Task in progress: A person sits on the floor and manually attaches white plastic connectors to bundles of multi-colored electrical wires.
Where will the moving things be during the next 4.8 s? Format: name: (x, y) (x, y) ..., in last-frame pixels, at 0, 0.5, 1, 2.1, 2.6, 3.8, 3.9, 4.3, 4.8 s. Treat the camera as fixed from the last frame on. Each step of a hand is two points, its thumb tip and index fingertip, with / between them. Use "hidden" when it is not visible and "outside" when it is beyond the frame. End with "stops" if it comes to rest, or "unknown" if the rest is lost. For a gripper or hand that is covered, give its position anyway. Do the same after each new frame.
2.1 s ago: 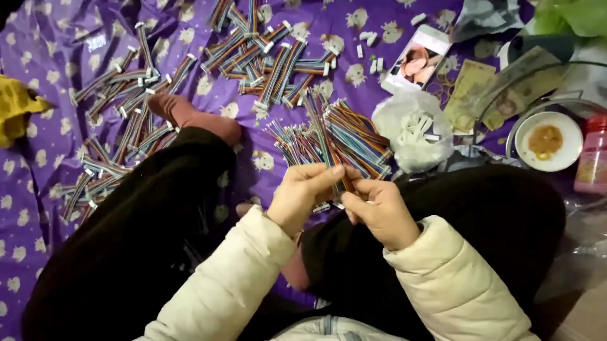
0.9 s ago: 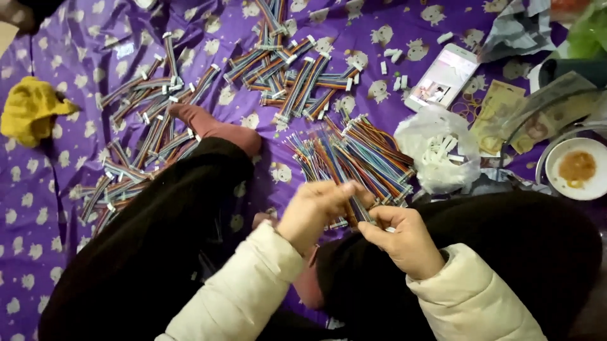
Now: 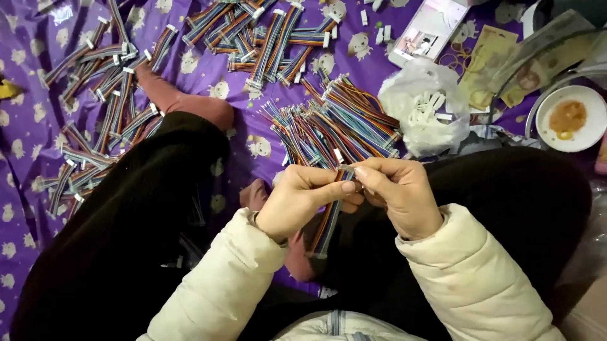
multi-colored ribbon wire bundle: (330, 213) (331, 218) (330, 214) (326, 212) (318, 208) (320, 208) (318, 208) (318, 204) (315, 202)
small white plastic connector: hidden hidden hidden (380, 175) (354, 181) (364, 185) (367, 186) stops
left hand: (364, 189)/(361, 199) (351, 193)/(359, 196) (355, 187)/(348, 202) (348, 181)/(355, 184) (347, 191)/(349, 199) (355, 197)/(361, 206) stops
right hand: (359, 171)/(350, 172) (351, 179)/(350, 179) (360, 167)/(353, 184) (376, 151)/(360, 146) (351, 180)/(346, 166) (373, 189)/(356, 179) (380, 185)/(363, 177) (384, 188)/(370, 172) (380, 188)/(369, 171)

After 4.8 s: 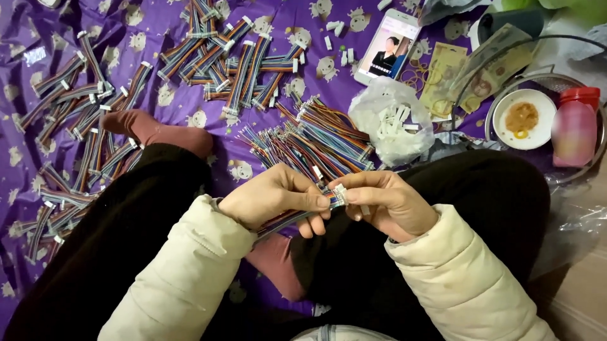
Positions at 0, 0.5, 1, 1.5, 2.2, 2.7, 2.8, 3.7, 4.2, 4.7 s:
multi-colored ribbon wire bundle: (289, 216) (290, 215) (290, 219) (289, 220) (288, 221) (288, 217) (288, 210) (289, 207) (253, 51) (253, 51)
small white plastic connector: (340, 194) (339, 196) (335, 195) (335, 200) (333, 200) (332, 196) (330, 192) (328, 193) (252, 14) (252, 14)
left hand: (326, 206)/(328, 216) (324, 206)/(326, 215) (323, 207)/(325, 217) (323, 210)/(323, 220) (321, 210)/(321, 219) (321, 204)/(325, 214) (323, 204)/(329, 214) (320, 199)/(306, 212) (294, 140)/(290, 124) (357, 184)/(349, 168)
right hand: (351, 197)/(338, 182) (347, 196)/(337, 182) (343, 196)/(333, 184) (340, 199)/(334, 190) (338, 201)/(333, 191) (332, 199)/(330, 191) (331, 195)/(327, 188) (328, 193)/(325, 188) (413, 138)/(408, 133) (398, 139)/(390, 132)

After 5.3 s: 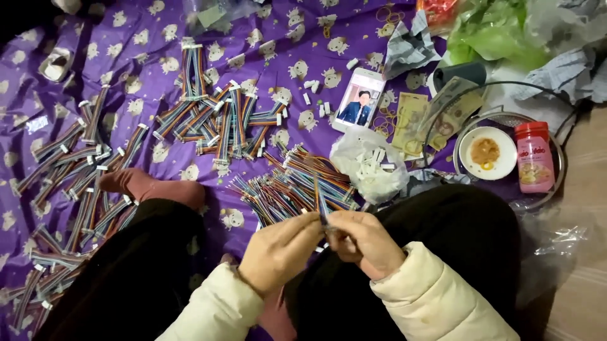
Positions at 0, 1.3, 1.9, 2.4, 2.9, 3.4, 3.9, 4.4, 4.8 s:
multi-colored ribbon wire bundle: (321, 204) (292, 252) (295, 265) (303, 275) (306, 275) (302, 275) (304, 271) (300, 277) (290, 260)
left hand: (314, 235)/(322, 221) (302, 213)/(306, 222) (323, 236)/(324, 245) (326, 238)/(327, 253) (330, 242)/(333, 252) (330, 241)/(328, 251) (319, 243)/(329, 245) (322, 243)/(329, 248) (302, 225)/(313, 236)
right hand: (334, 218)/(334, 234) (324, 229)/(324, 239) (319, 223)/(317, 227) (321, 218)/(313, 230) (321, 216)/(321, 231) (319, 218)/(324, 236) (329, 217)/(322, 234) (326, 226)/(315, 230) (334, 230)/(319, 206)

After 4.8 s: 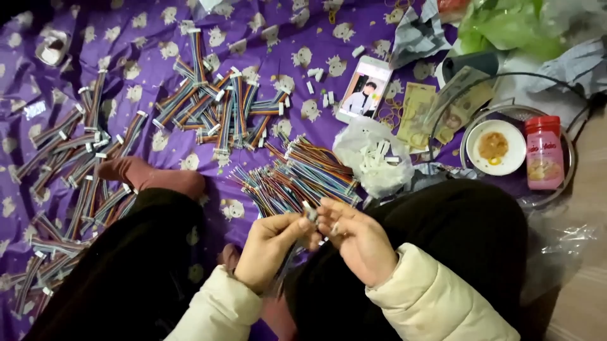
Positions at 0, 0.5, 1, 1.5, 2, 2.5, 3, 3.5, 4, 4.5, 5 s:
multi-colored ribbon wire bundle: (292, 258) (282, 266) (276, 269) (280, 265) (276, 257) (277, 257) (277, 256) (277, 255) (278, 255) (278, 245) (280, 240)
small white plastic connector: (334, 228) (325, 233) (315, 239) (317, 232) (323, 233) (321, 234) (320, 236) (319, 234) (319, 235) (319, 231) (318, 227)
left hand: (305, 222)/(316, 234) (307, 246)/(316, 251) (301, 249)/(310, 253) (312, 249)/(316, 250) (307, 248)/(309, 256) (307, 249)/(309, 256) (304, 247)/(307, 255) (303, 245)/(307, 252) (304, 246)/(310, 254) (305, 239)/(311, 252) (309, 234)/(298, 246)
right hand: (337, 229)/(323, 204) (322, 231)/(313, 225) (318, 238)/(311, 243) (324, 238)/(316, 230) (334, 234)/(325, 225) (332, 233)/(320, 226) (325, 235)/(322, 228) (321, 236)/(318, 227) (319, 236)/(318, 230) (318, 232)/(317, 227) (318, 225)/(316, 220)

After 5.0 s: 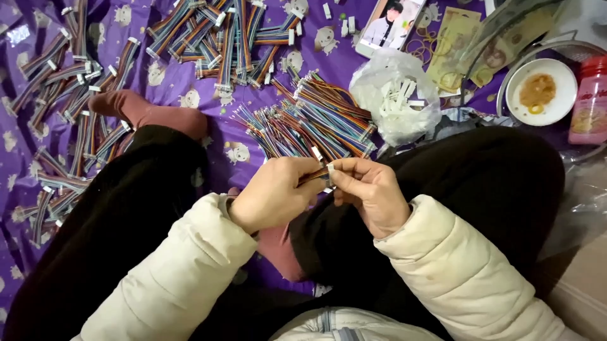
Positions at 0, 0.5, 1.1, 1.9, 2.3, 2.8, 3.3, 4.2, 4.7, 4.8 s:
multi-colored ribbon wire bundle: (288, 188) (241, 94) (233, 33) stops
multi-colored ribbon wire bundle: hidden hidden hidden (308, 119) (320, 123) (326, 124) (317, 123) (314, 218) stops
small white plastic connector: (331, 174) (266, 76) hidden hidden hidden hidden hidden hidden hidden hidden
handful of white plastic connectors: hidden hidden hidden (395, 163) (372, 188) (368, 184) (365, 180) (369, 171) (372, 166) (373, 161)
left hand: (322, 182)/(308, 193) (246, 100)/(243, 108) (318, 145)/(321, 140) (322, 173)/(319, 168) (331, 165)/(339, 153) (334, 169)/(346, 171) (339, 155)/(347, 158) (357, 175)/(344, 192) (345, 177)/(344, 185) (350, 173)/(352, 184)
right hand: (331, 172)/(330, 167) (376, 139)/(367, 133) (387, 91)/(386, 112) (377, 135)/(364, 132) (352, 148)/(363, 173) (341, 182)/(338, 188) (338, 185)/(344, 190) (340, 152)/(333, 164) (334, 163)/(335, 165) (342, 154)/(340, 159)

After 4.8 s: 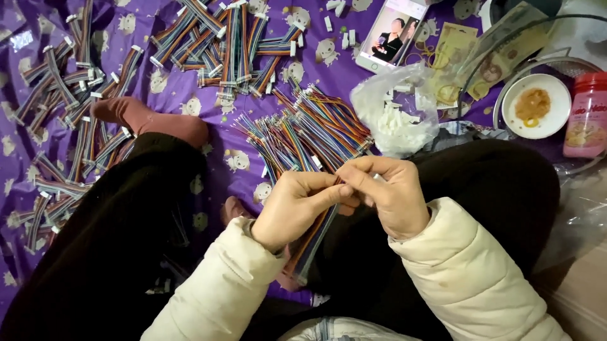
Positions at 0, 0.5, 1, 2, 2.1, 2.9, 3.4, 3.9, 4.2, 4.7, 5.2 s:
multi-colored ribbon wire bundle: (318, 232) (316, 229) (317, 232) (315, 234) (314, 233) (316, 232) (317, 227) (312, 223) (303, 215) hidden hidden
handful of white plastic connectors: (377, 178) (378, 202) (378, 201) (373, 201) (373, 201) (371, 195) (374, 190) (367, 190) (369, 196) hidden hidden
left hand: (355, 191)/(357, 201) (352, 195)/(350, 203) (350, 196)/(349, 204) (343, 194)/(344, 201) (343, 193)/(344, 200) (348, 192)/(346, 203) (340, 185)/(345, 191) (337, 183)/(337, 188) (327, 184)/(335, 183) (300, 168)/(306, 170) (314, 200)/(314, 203)
right hand: (346, 170)/(344, 174) (347, 164)/(350, 189) (345, 159)/(355, 196) (347, 165)/(337, 185) (346, 163)/(335, 186) (350, 161)/(334, 178) (362, 151)/(337, 157) (361, 177)/(331, 147) (350, 173)/(334, 155) unknown

